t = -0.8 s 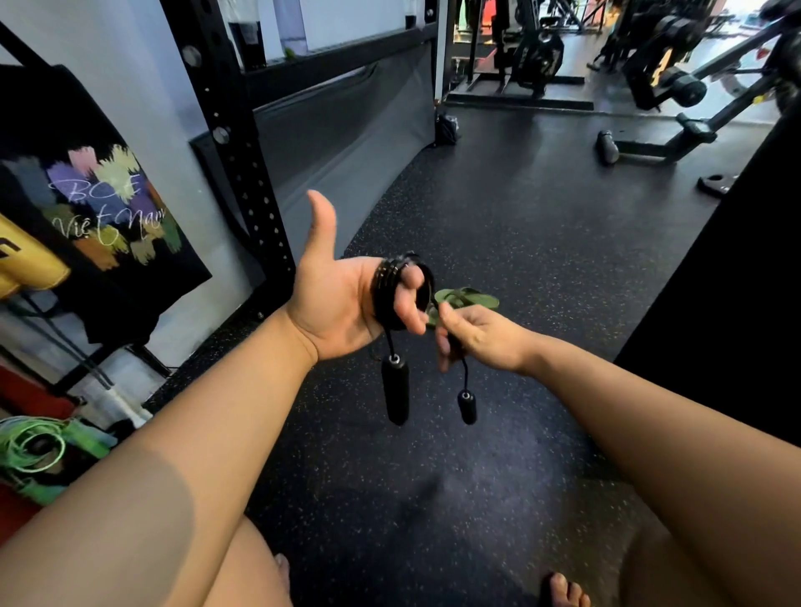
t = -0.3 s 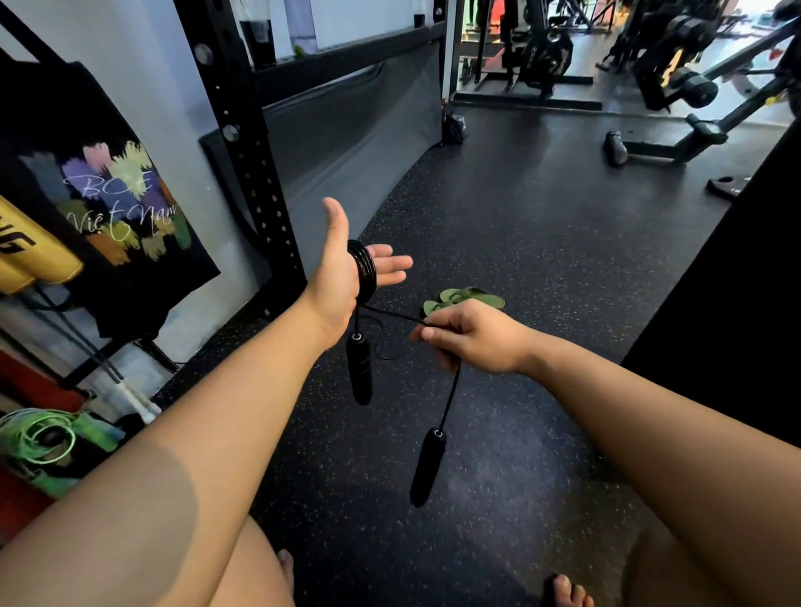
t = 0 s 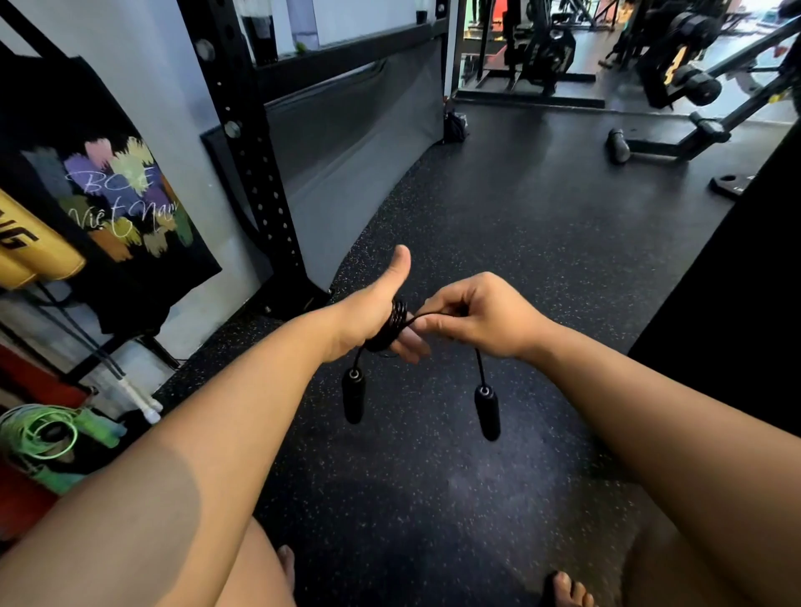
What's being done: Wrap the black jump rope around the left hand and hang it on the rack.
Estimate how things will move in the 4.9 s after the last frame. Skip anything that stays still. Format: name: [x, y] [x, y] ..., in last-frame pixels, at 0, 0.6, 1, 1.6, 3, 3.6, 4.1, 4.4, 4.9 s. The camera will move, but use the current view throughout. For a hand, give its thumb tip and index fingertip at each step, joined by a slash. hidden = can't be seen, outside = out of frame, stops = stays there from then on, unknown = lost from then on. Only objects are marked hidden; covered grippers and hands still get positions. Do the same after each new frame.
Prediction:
black jump rope: [390, 328] [404, 325] [400, 299] [365, 313] [401, 316] [408, 313] [413, 309] [409, 306] [384, 310]
left hand: [406, 246]/[425, 345] [391, 230]/[423, 353] [301, 195]/[389, 301] [302, 247]/[398, 288] [395, 252]/[413, 332] [401, 252]/[402, 322] [408, 252]/[405, 317] [409, 243]/[401, 302] [387, 280]/[386, 298]
right hand: [419, 322]/[420, 322] [434, 284]/[437, 330] [421, 297]/[408, 354] [386, 373]/[390, 382] [409, 310]/[403, 323] [401, 300]/[407, 315] [404, 297]/[409, 313] [402, 290]/[410, 310] [391, 300]/[388, 307]

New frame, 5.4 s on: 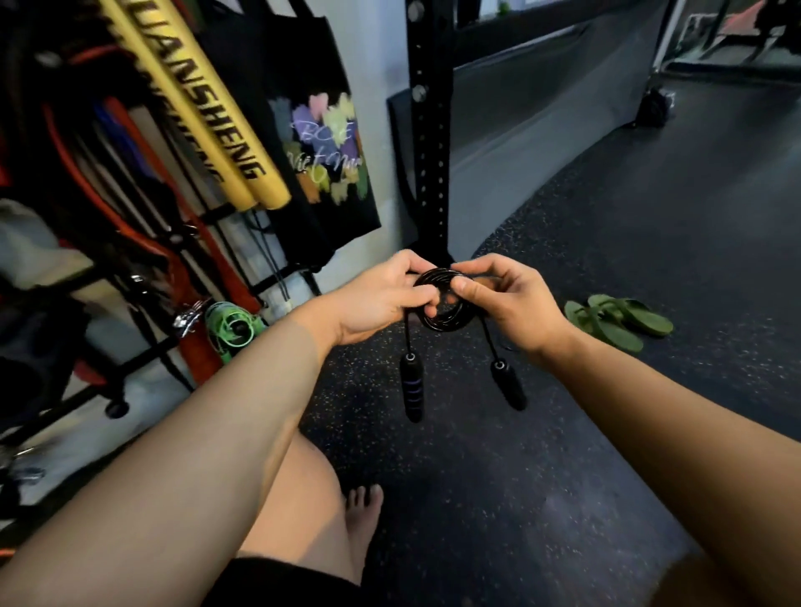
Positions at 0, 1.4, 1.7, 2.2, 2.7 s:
black jump rope: [444, 300] [239, 332] [240, 331] [235, 327] [232, 327]
left hand: [432, 296]/[434, 281] [231, 330]/[229, 319] [226, 328]/[225, 318] [221, 326]/[219, 324] [220, 322]/[220, 336]
right hand: [456, 287]/[454, 274] [246, 324]/[242, 320] [246, 318]/[240, 314] [238, 316]/[236, 313] [229, 308]/[232, 311]

